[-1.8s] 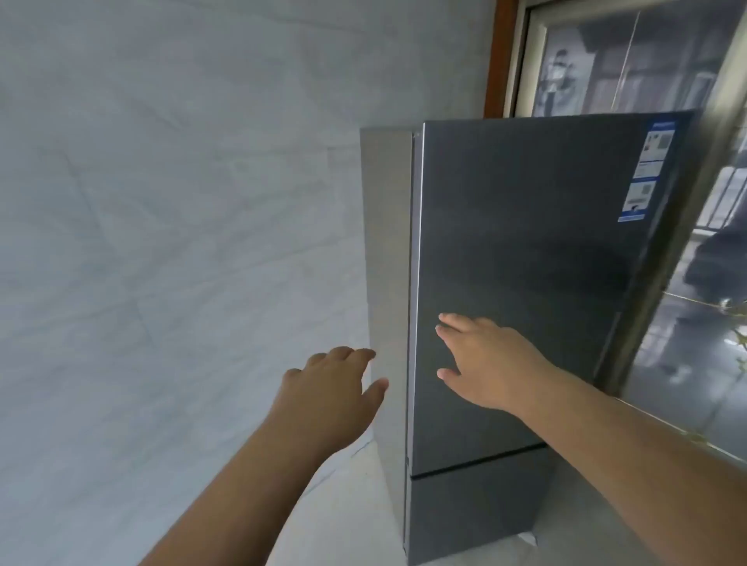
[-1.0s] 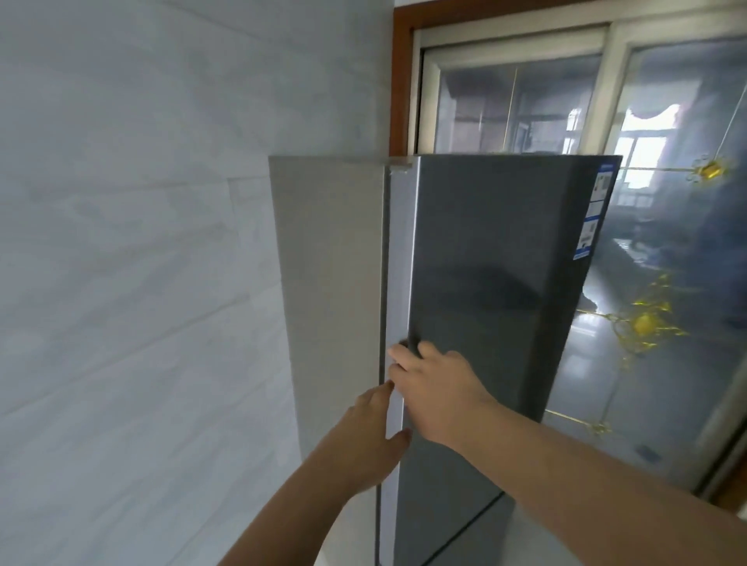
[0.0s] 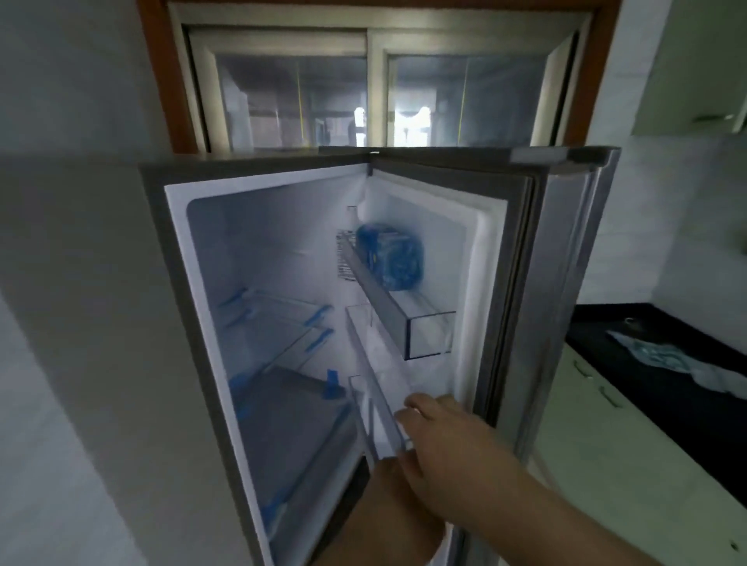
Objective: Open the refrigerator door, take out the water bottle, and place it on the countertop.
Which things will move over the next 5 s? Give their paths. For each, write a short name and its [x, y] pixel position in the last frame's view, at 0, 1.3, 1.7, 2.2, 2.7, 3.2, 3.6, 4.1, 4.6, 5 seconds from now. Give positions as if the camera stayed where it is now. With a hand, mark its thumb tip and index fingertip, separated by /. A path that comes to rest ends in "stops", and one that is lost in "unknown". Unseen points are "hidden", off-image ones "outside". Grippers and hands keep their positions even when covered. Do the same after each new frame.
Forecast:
gray upper refrigerator door: [467, 338] [491, 303] stops
blue-labeled plastic water bottle: [390, 256] [390, 256] [421, 271] [460, 262] [507, 238] [574, 282] [663, 406] outside hidden hidden
light blue bottle cap: hidden hidden hidden hidden hidden [563, 168] [678, 285] outside hidden hidden
left hand: [456, 468]/[420, 431] [450, 245]/[434, 228] [413, 240]/[414, 223] [444, 245]/[438, 212] [484, 204]/[481, 159] [562, 233]/[557, 193] [645, 340]/[656, 296] outside unknown
right hand: [396, 444]/[396, 415] [512, 228]/[505, 213] [466, 247]/[476, 227] [479, 241]/[489, 207] [508, 218]/[529, 178] [561, 275]/[584, 256] [624, 386]/[656, 380] outside unknown

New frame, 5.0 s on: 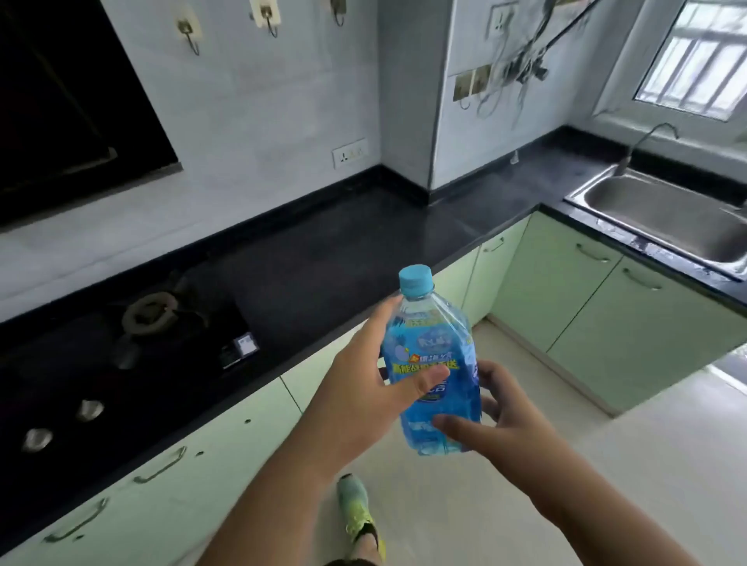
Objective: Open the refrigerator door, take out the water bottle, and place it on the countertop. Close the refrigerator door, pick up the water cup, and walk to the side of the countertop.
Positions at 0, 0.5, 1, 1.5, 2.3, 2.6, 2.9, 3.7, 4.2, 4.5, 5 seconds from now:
blue-labeled plastic water bottle: [431, 368] [404, 237] [377, 205] [362, 226] [353, 225] [353, 225] hidden hidden hidden hidden hidden
light blue bottle cap: [416, 279] [403, 180] [362, 169] [347, 212] [351, 195] [351, 195] hidden hidden hidden hidden hidden
left hand: [444, 367]/[413, 296] [407, 221]/[400, 185] [382, 195]/[362, 170] [366, 226]/[346, 208] [339, 223]/[326, 220] [241, 299]/[216, 294] outside unknown
right hand: [433, 422]/[452, 369] [406, 276]/[425, 253] [387, 229]/[391, 211] [374, 242]/[363, 228] [354, 223]/[345, 222] [268, 266]/[248, 264] [103, 447]/[65, 450] unknown

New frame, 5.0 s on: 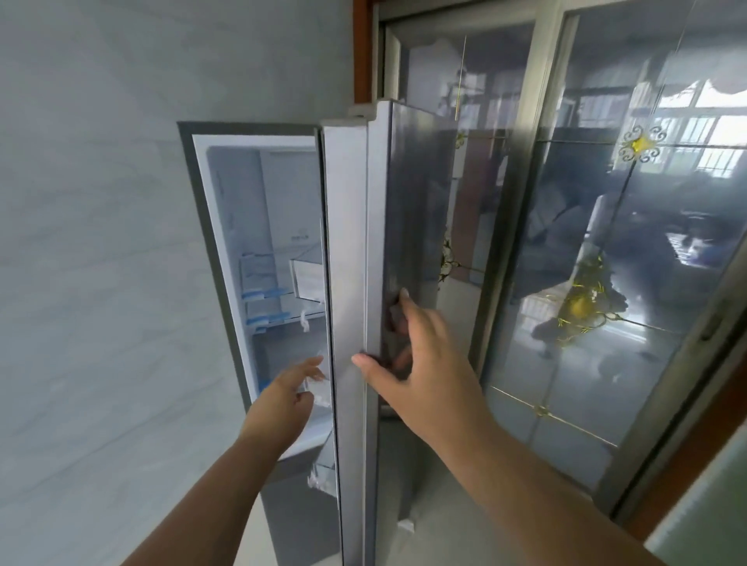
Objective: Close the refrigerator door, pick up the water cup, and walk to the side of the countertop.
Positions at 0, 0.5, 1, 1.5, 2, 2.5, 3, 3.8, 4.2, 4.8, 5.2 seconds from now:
gray upper refrigerator door: [391, 315] [353, 293] [357, 286] [356, 290] [392, 353] [392, 353] [392, 353] hidden hidden hidden hidden
left hand: [304, 393]/[323, 362] [245, 342]/[232, 333] [214, 302]/[205, 307] [217, 299]/[211, 303] [299, 369]/[306, 359] [504, 460]/[511, 456] [664, 495]/[663, 491] outside outside outside outside
right hand: [356, 359]/[398, 293] [261, 309]/[269, 265] [244, 300]/[249, 257] [242, 301]/[257, 265] [370, 387]/[379, 380] outside outside outside outside outside outside

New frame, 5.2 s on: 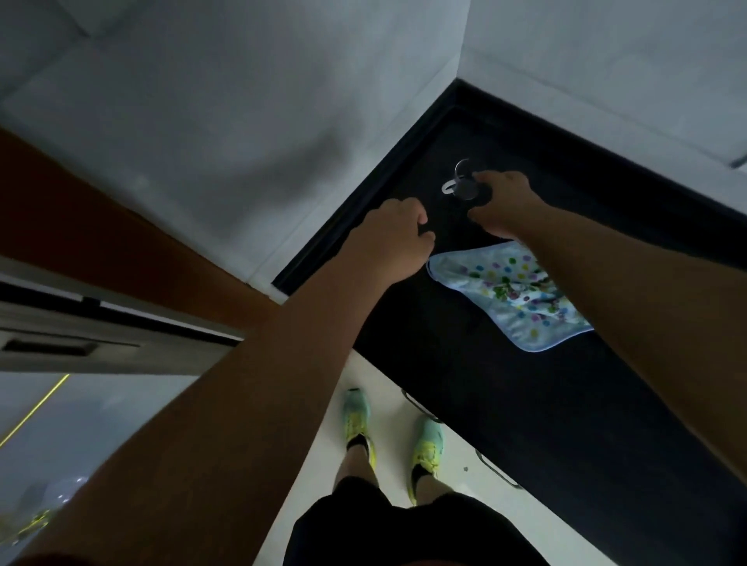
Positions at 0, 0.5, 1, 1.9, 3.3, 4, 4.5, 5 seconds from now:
small clear glass cup with handle: [467, 181] [462, 199] [537, 220] hidden hidden hidden hidden hidden
left hand: [430, 232]/[424, 217] [428, 225]/[422, 203] [503, 216]/[502, 235] outside unknown
right hand: [472, 214]/[478, 176] [458, 212]/[467, 206] [501, 232]/[554, 194] unknown

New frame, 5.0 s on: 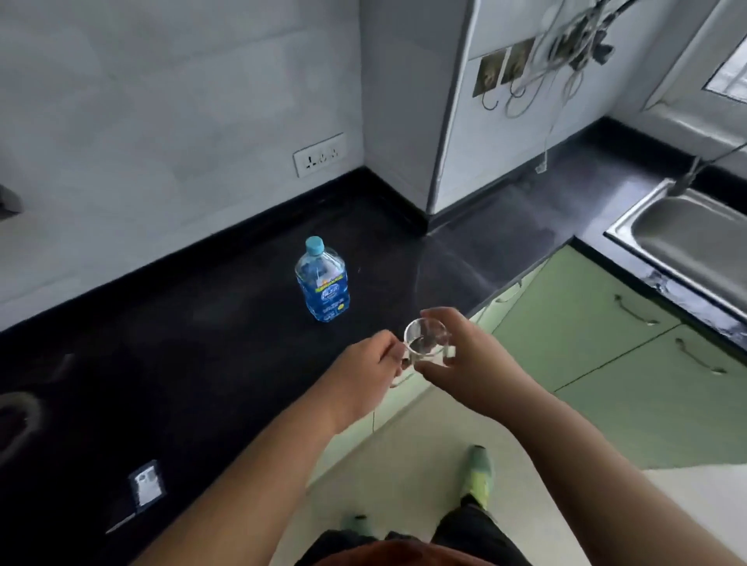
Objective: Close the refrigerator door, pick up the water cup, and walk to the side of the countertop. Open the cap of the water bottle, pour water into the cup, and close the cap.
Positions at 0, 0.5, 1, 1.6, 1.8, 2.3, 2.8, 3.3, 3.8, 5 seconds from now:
blue-labeled plastic water bottle: [323, 282] [323, 282] [341, 255] [368, 256] [369, 260] [361, 229] [337, 77] [322, 118] [320, 115] [256, 174]
light blue bottle cap: [314, 245] [314, 245] [342, 219] [348, 204] [351, 197] [359, 178] [357, 131] [354, 65] outside [290, 66]
small clear glass cup with handle: [426, 342] [350, 283] [336, 299] stops
left hand: [402, 342]/[400, 367] [335, 297]/[346, 313] [326, 311]/[338, 321] [331, 304]/[328, 312] [336, 310]/[321, 308] [382, 239]/[347, 198] [378, 103]/[323, 23] [346, 119]/[316, 33] [350, 116]/[302, 23] [292, 177]/[229, 93]
right hand: [414, 363]/[421, 312] [326, 245]/[305, 219] [336, 227]/[343, 216] [356, 220]/[368, 214] [357, 226]/[368, 221] [348, 184]/[348, 181] outside outside outside [260, 49]/[279, 59]

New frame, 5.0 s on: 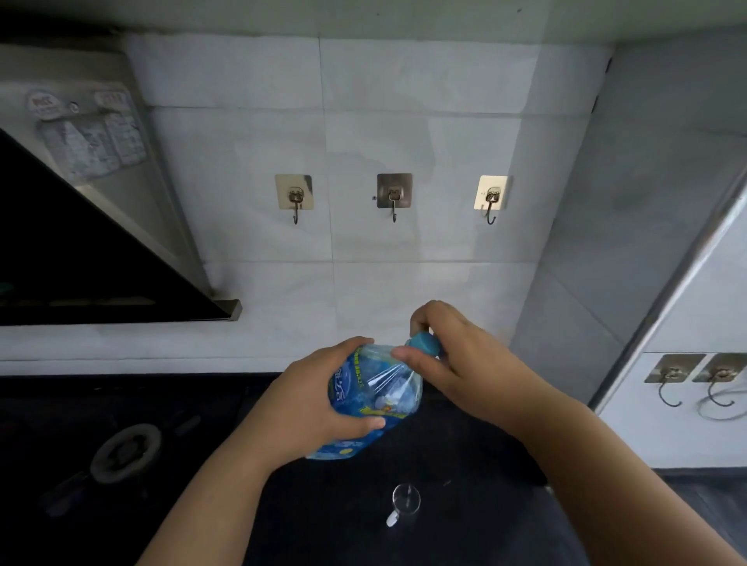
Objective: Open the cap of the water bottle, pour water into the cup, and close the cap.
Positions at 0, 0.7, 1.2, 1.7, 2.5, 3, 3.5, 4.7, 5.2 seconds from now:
blue-labeled plastic water bottle: [368, 397] [341, 434] [369, 444] [433, 487] [473, 498] [476, 492] [476, 489] [478, 382] [470, 373]
light blue bottle cap: [425, 344] [402, 381] [416, 407] [481, 521] [432, 429] stops
small clear glass cup with handle: [405, 503] [405, 503] [405, 503] [405, 503] [405, 503] [405, 503] [407, 504] [370, 419] [355, 429]
left hand: [386, 430]/[374, 342] [355, 465]/[350, 386] [376, 480]/[367, 405] [438, 519]/[418, 448] [473, 522]/[453, 455] [401, 524]/[391, 506] [393, 521]/[403, 529] [340, 404]/[345, 441] [327, 411]/[322, 453]
right hand: [397, 347]/[415, 343] [371, 380]/[392, 375] [407, 406]/[408, 399] [489, 520]/[491, 518] [475, 538]/[472, 469] [476, 519]/[490, 468] [475, 515]/[487, 462] [478, 411]/[451, 348] [466, 404]/[436, 351]

